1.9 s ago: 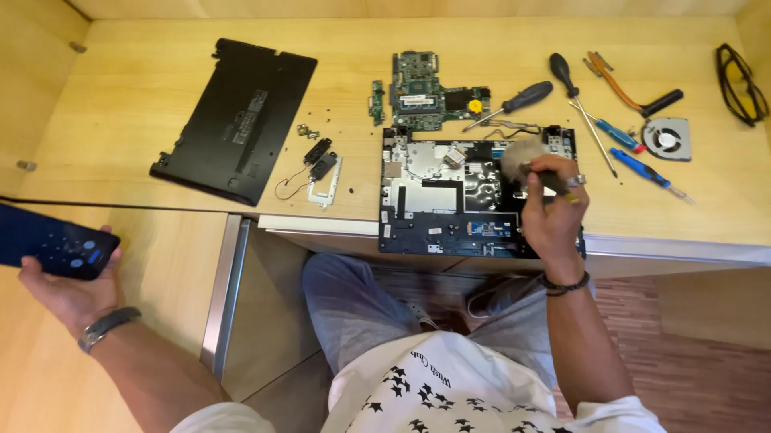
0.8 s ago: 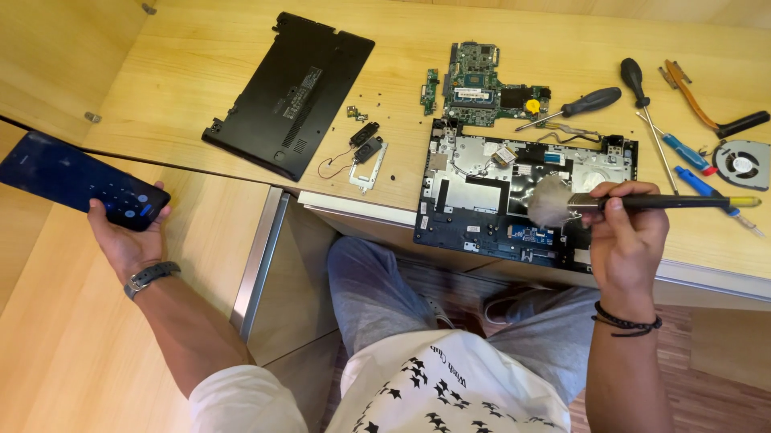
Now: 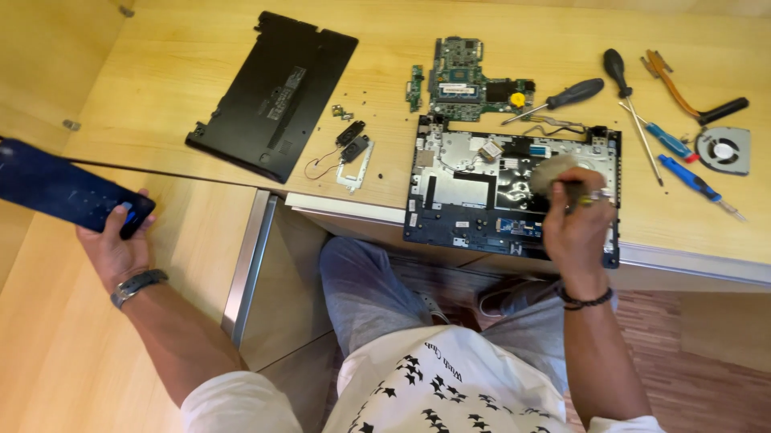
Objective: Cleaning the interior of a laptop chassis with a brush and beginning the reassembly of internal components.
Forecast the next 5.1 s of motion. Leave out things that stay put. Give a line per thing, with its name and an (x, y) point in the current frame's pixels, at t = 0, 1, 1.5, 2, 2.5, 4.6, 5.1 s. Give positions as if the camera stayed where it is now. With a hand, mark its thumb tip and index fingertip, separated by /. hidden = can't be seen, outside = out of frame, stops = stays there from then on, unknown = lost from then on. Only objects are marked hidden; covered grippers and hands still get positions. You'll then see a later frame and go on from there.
black smartphone: (70, 189) (86, 191) (71, 188) (130, 198) (138, 217) (146, 221) (146, 221)
dusting brush: (566, 185) (536, 198) (550, 189) (560, 179) (655, 173) (682, 226) (507, 208)
left hand: (124, 206)/(100, 194) (130, 208)/(100, 194) (132, 212)/(103, 195) (117, 216)/(113, 196) (102, 224)/(121, 219) unknown
right hand: (556, 186)/(560, 178) (528, 198)/(524, 194) (539, 191)/(537, 186) (549, 179)/(547, 178) (632, 171)/(631, 169) (662, 218)/(659, 217) (494, 213)/(487, 213)

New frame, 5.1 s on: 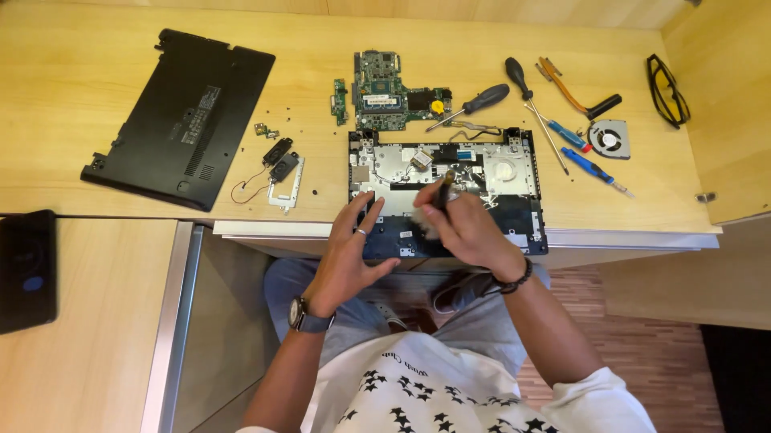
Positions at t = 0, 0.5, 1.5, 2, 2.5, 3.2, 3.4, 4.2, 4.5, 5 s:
dusting brush: (438, 202) (527, 205) (487, 209) (524, 208) (440, 224) (445, 209) (393, 193) (374, 188) (393, 168) (377, 194)
left hand: (396, 262)/(383, 196) (399, 260)/(376, 197) (399, 257)/(377, 196) (401, 257)/(377, 199) (400, 258)/(379, 198) (398, 258)/(351, 182) (396, 262)/(343, 183) stops
right hand: (428, 208)/(421, 209) (514, 204)/(510, 206) (473, 211)/(473, 212) (512, 207)/(509, 204) (428, 231)/(427, 232) (435, 217)/(433, 214) (387, 205)/(384, 201) (360, 198)/(356, 193) (374, 174)/(372, 170) (367, 204)/(367, 202)

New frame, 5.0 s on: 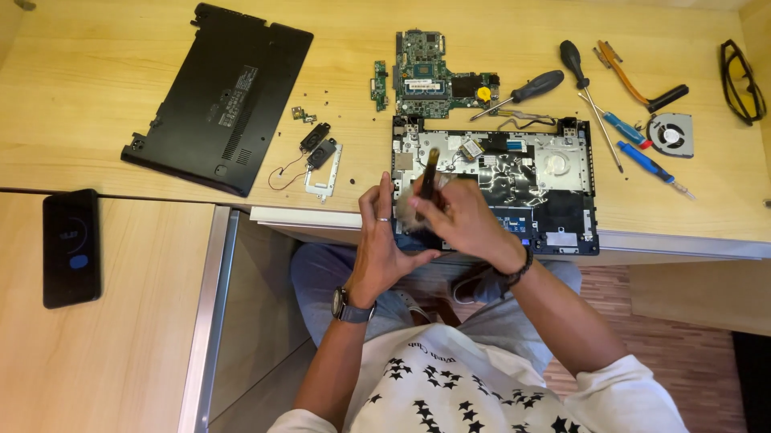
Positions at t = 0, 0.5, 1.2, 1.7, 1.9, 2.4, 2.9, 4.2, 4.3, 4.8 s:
dusting brush: (423, 190) (406, 177) (411, 196) (420, 121) (420, 137) (426, 174) (437, 107) (696, 170) (683, 162) (735, 196)
open laptop chassis: (493, 188) (493, 188) (493, 188) (493, 188) (493, 188) (493, 188) (493, 188) (493, 188) (493, 188) (512, 184)
left hand: (436, 256)/(384, 172) (436, 256)/(385, 171) (436, 255)/(386, 171) (438, 255)/(384, 170) (438, 256)/(383, 170) (435, 254)/(379, 168) (439, 256)/(394, 173) (422, 242)/(433, 214) (425, 242)/(434, 217) (441, 238)/(445, 225)
right hand: (412, 200)/(412, 197) (409, 187)/(410, 193) (400, 204)/(403, 207) (406, 127)/(407, 125) (403, 151)/(404, 149) (405, 178)/(401, 182) (417, 103)/(420, 104) (655, 158)/(664, 155) (642, 151)/(654, 147) (619, 216)/(617, 206)

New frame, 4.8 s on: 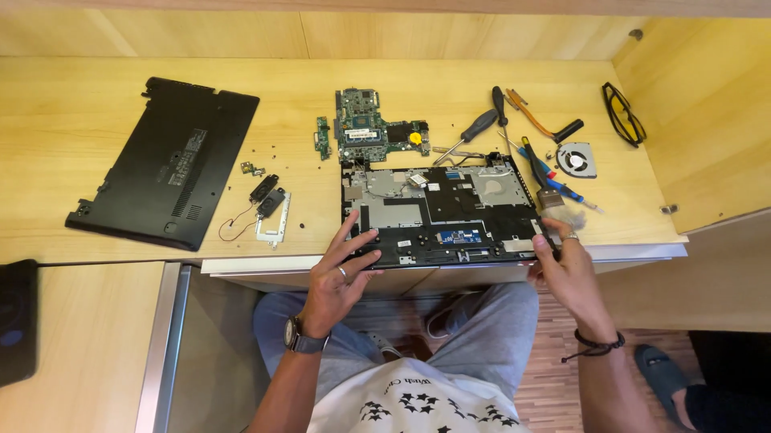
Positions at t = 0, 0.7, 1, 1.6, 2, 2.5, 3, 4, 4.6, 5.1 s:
open laptop chassis: (443, 214) (454, 221) (440, 227) (414, 252) (426, 239) (437, 232) (437, 256) (424, 239) (431, 241) (415, 246)
left hand: (384, 270)/(384, 257) (341, 249)/(328, 222) (316, 227)/(310, 208) (330, 222)/(333, 205) (292, 231)/(291, 211) (307, 294)/(299, 242) (369, 368)/(342, 265) (281, 285)/(283, 219) (258, 277)/(274, 216) (269, 308)/(260, 237)
right hand: (540, 233)/(540, 225) (548, 273)/(559, 238) (532, 313)/(547, 268) outside/(506, 341) (541, 357)/(538, 316) (537, 267)/(535, 233) (517, 265)/(511, 231) (565, 272)/(547, 220) (613, 299)/(572, 277) (561, 294)/(569, 229)

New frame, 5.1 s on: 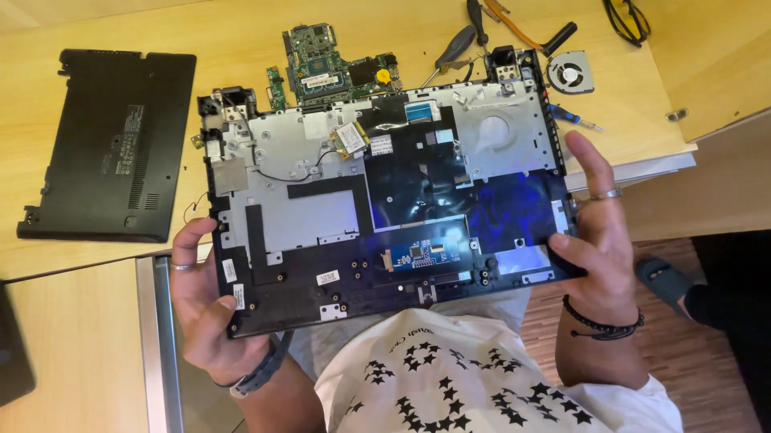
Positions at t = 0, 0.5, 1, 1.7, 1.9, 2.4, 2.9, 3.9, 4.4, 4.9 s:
open laptop chassis: (388, 204) (380, 213) (388, 213) (391, 216) (391, 215) (400, 236) (379, 244) (387, 186) (389, 163) (390, 159)
left hand: (232, 301)/(207, 224) (235, 328)/(205, 274) (254, 250)/(208, 212) (276, 268)/(222, 236) (278, 266)/(225, 234) (268, 252)/(228, 216) (261, 249)/(227, 211) (304, 194)/(271, 164) (307, 174)/(279, 143) (295, 170)/(270, 140)
right hand: (556, 237)/(562, 159) (535, 214)/(542, 184) (525, 199)/(541, 165) (462, 212)/(474, 138) (457, 213)/(466, 144) (540, 180)/(535, 186) (526, 191)/(524, 194) (469, 175)/(490, 153) (467, 150)/(489, 130) (466, 143)/(490, 121)

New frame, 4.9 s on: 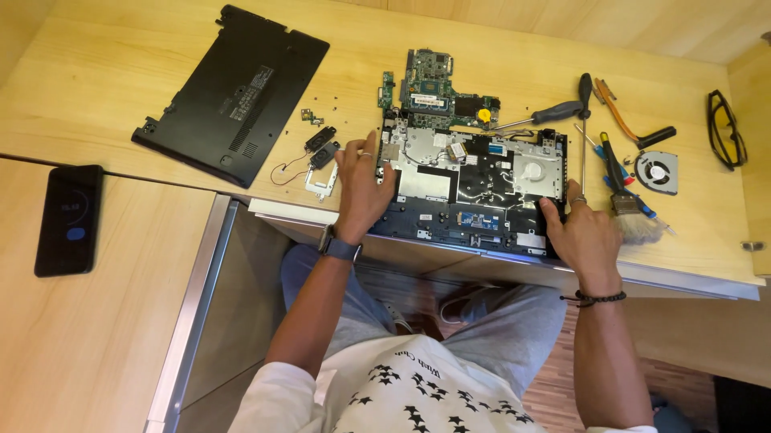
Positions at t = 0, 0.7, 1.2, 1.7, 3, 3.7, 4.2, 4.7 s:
pair of wired black speakers: (322, 147) (323, 141) (325, 92) (391, 44) (475, 194) (517, 207) (511, 241) (539, 203)
silver metal bracket: (322, 177) (322, 177) (322, 177) (322, 177) (323, 165) (383, 166) (483, 260) (463, 227)
left hand: (383, 170)/(373, 137) (315, 148)/(308, 140) (320, 96)/(312, 79) (383, 69)/(417, 46) (333, 179)/(307, 161) (369, 169)/(385, 145) (488, 234)/(514, 228) (484, 254)/(479, 238)
right hand: (544, 202)/(570, 190) (570, 210)/(571, 207) (563, 203)/(582, 189) (427, 171)/(418, 163) (497, 192)/(491, 189) (540, 187)/(525, 170) (546, 195)/(530, 129) (615, 195)/(616, 189)

